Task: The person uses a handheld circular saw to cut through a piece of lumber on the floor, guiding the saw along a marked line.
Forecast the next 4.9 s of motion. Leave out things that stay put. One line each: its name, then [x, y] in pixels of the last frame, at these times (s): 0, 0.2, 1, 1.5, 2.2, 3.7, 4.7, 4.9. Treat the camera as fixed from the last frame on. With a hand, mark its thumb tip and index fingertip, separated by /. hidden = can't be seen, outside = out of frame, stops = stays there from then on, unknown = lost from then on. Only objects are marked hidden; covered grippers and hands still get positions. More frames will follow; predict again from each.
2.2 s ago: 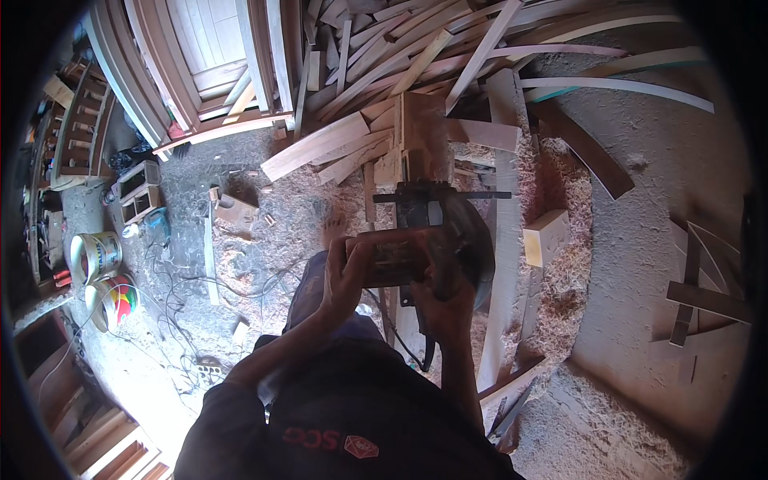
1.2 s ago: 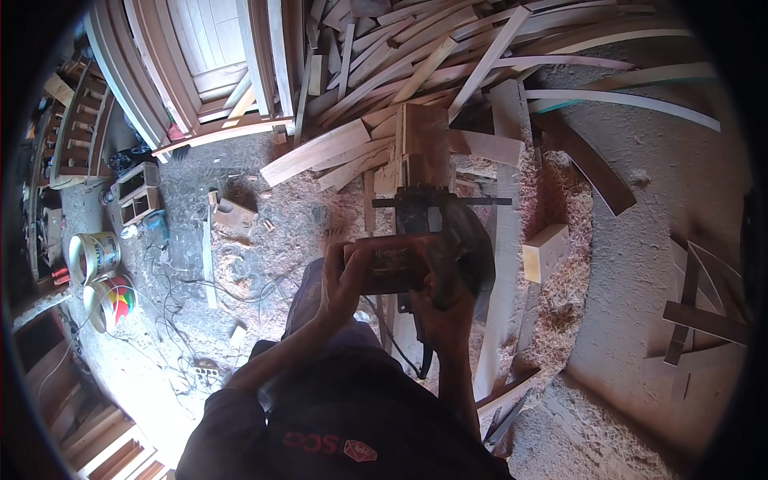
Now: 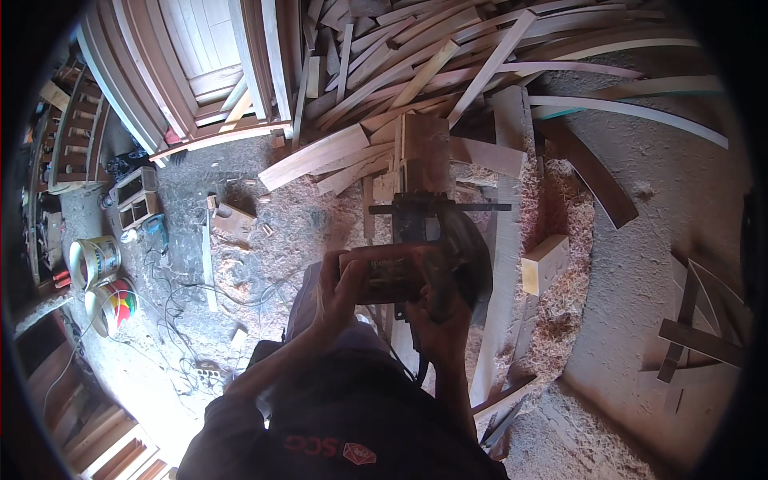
handheld circular saw: [426, 262] [427, 260] [426, 251] [425, 241] [427, 218] [483, 397] [471, 408] [469, 408]
short piece of lumber: [416, 178] [416, 178] [416, 178] [416, 178] [416, 178] [407, 223] [389, 262] [382, 262]
left hand: [356, 263]/[357, 260] [356, 262]/[357, 257] [355, 252]/[358, 250] [353, 243]/[355, 242] [352, 218]/[355, 218] [432, 217]/[415, 210] [388, 360]/[388, 328] [390, 355]/[387, 321]
right hand: [408, 306]/[422, 290] [409, 304]/[423, 290] [408, 296]/[421, 282] [409, 287]/[422, 272] [409, 263]/[423, 247] [470, 417]/[484, 400] [466, 428]/[479, 411] [463, 427]/[477, 410]

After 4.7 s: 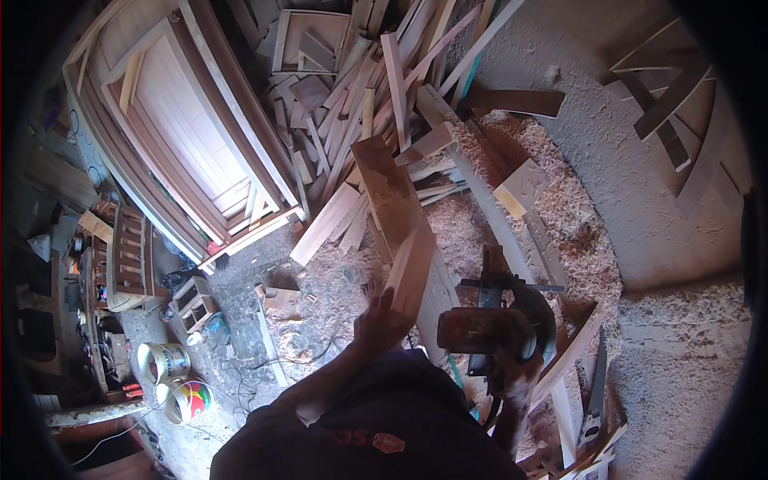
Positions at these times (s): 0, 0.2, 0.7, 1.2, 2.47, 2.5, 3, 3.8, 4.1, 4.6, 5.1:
handheld circular saw: [497, 324] [496, 328] [491, 325] [490, 322] [420, 302] [420, 301] [413, 297] [408, 285] [405, 278] [400, 265] [397, 253]
short piece of lumber: [410, 274] [409, 280] [405, 260] [406, 234] [411, 221] [411, 221] [411, 227] [411, 225] [410, 220] [406, 215] [405, 212]
left hand: [408, 322]/[391, 287] [418, 327]/[401, 296] [416, 266]/[383, 247] [421, 231]/[389, 214] [390, 232]/[424, 216] [393, 231]/[423, 216] [394, 232]/[423, 216] [386, 235]/[424, 211] [397, 213]/[420, 209] [380, 228]/[413, 194] [374, 221]/[411, 196]
right hand: [504, 349]/[510, 327] [501, 351]/[510, 329] [497, 353]/[505, 328] [498, 346]/[507, 321] [416, 336]/[427, 320] [415, 335]/[427, 317] [404, 331]/[417, 316] [401, 321]/[413, 307] [398, 313]/[409, 299] [393, 300]/[405, 281] [388, 289]/[400, 275]

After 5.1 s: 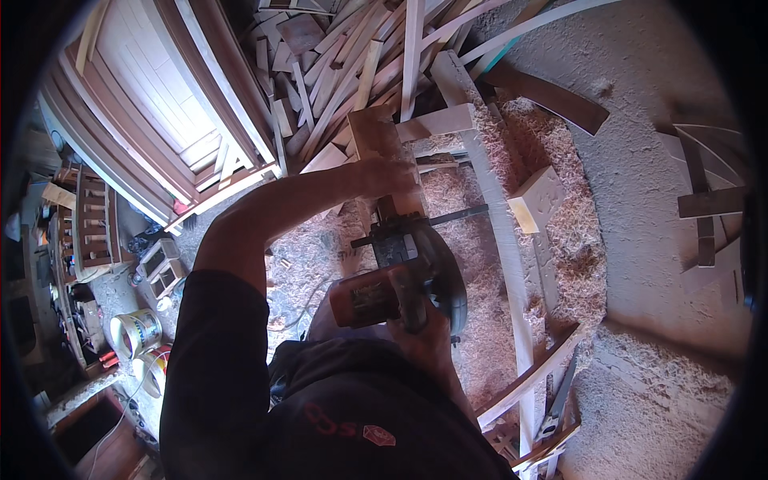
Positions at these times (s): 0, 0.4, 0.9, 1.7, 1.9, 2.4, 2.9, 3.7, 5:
handheld circular saw: [402, 278] [400, 268] [397, 257] [391, 241] [397, 241] [397, 240] [397, 237] stops
short piece of lumber: [403, 199] [403, 194] [401, 190] [387, 171] stops
left hand: [367, 211]/[415, 187] [366, 203]/[414, 178] [366, 192]/[414, 180] [361, 187]/[366, 158] [329, 232]/[331, 228] [339, 257]/[343, 256] [338, 253]/[342, 250] stops
right hand: [391, 323]/[403, 303] [388, 312]/[401, 293] [384, 300]/[397, 281] [381, 287]/[393, 269] [382, 285]/[396, 267] [388, 287]/[404, 269] [392, 284]/[405, 270] [390, 274]/[403, 259] [392, 273]/[404, 259]

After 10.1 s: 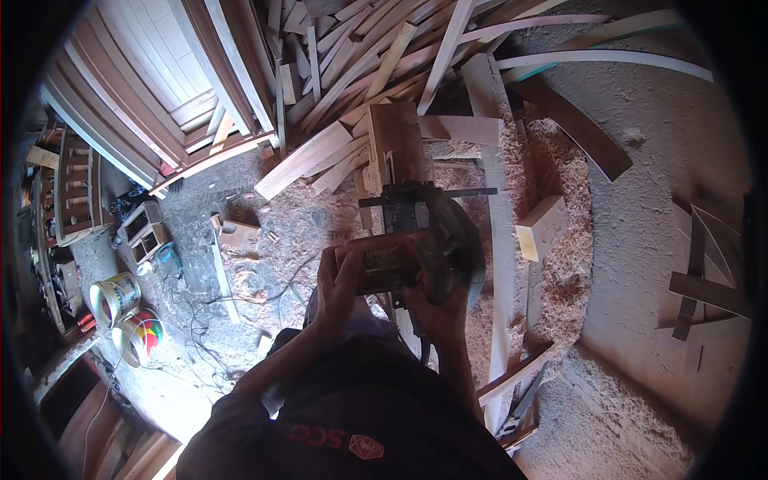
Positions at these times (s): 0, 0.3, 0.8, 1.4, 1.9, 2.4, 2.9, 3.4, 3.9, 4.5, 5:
handheld circular saw: [415, 248] [413, 247] [414, 248] [414, 247] [413, 247] [410, 250] [422, 264] [486, 329] [474, 373] [473, 379] [438, 364]
short piece of lumber: [402, 170] [402, 170] [402, 170] [402, 170] [402, 170] [402, 170] [413, 214] [419, 241] [421, 247] [418, 240] [424, 240]
left hand: [353, 254]/[355, 254] [352, 255]/[354, 252] [350, 253]/[356, 254] [351, 254]/[353, 252] [350, 253]/[353, 252] [344, 254]/[350, 251] [356, 238]/[367, 231] [416, 220]/[399, 197] [437, 232]/[397, 194] [435, 228]/[402, 198] [387, 225]/[422, 191]
right hand: [404, 289]/[417, 278] [404, 290]/[416, 279] [404, 289]/[416, 279] [404, 288]/[416, 275] [402, 288]/[414, 277] [397, 290]/[413, 280] [414, 313]/[429, 295] [483, 376]/[504, 352] [463, 402]/[478, 387] [459, 406]/[468, 394] [424, 403]/[438, 378]

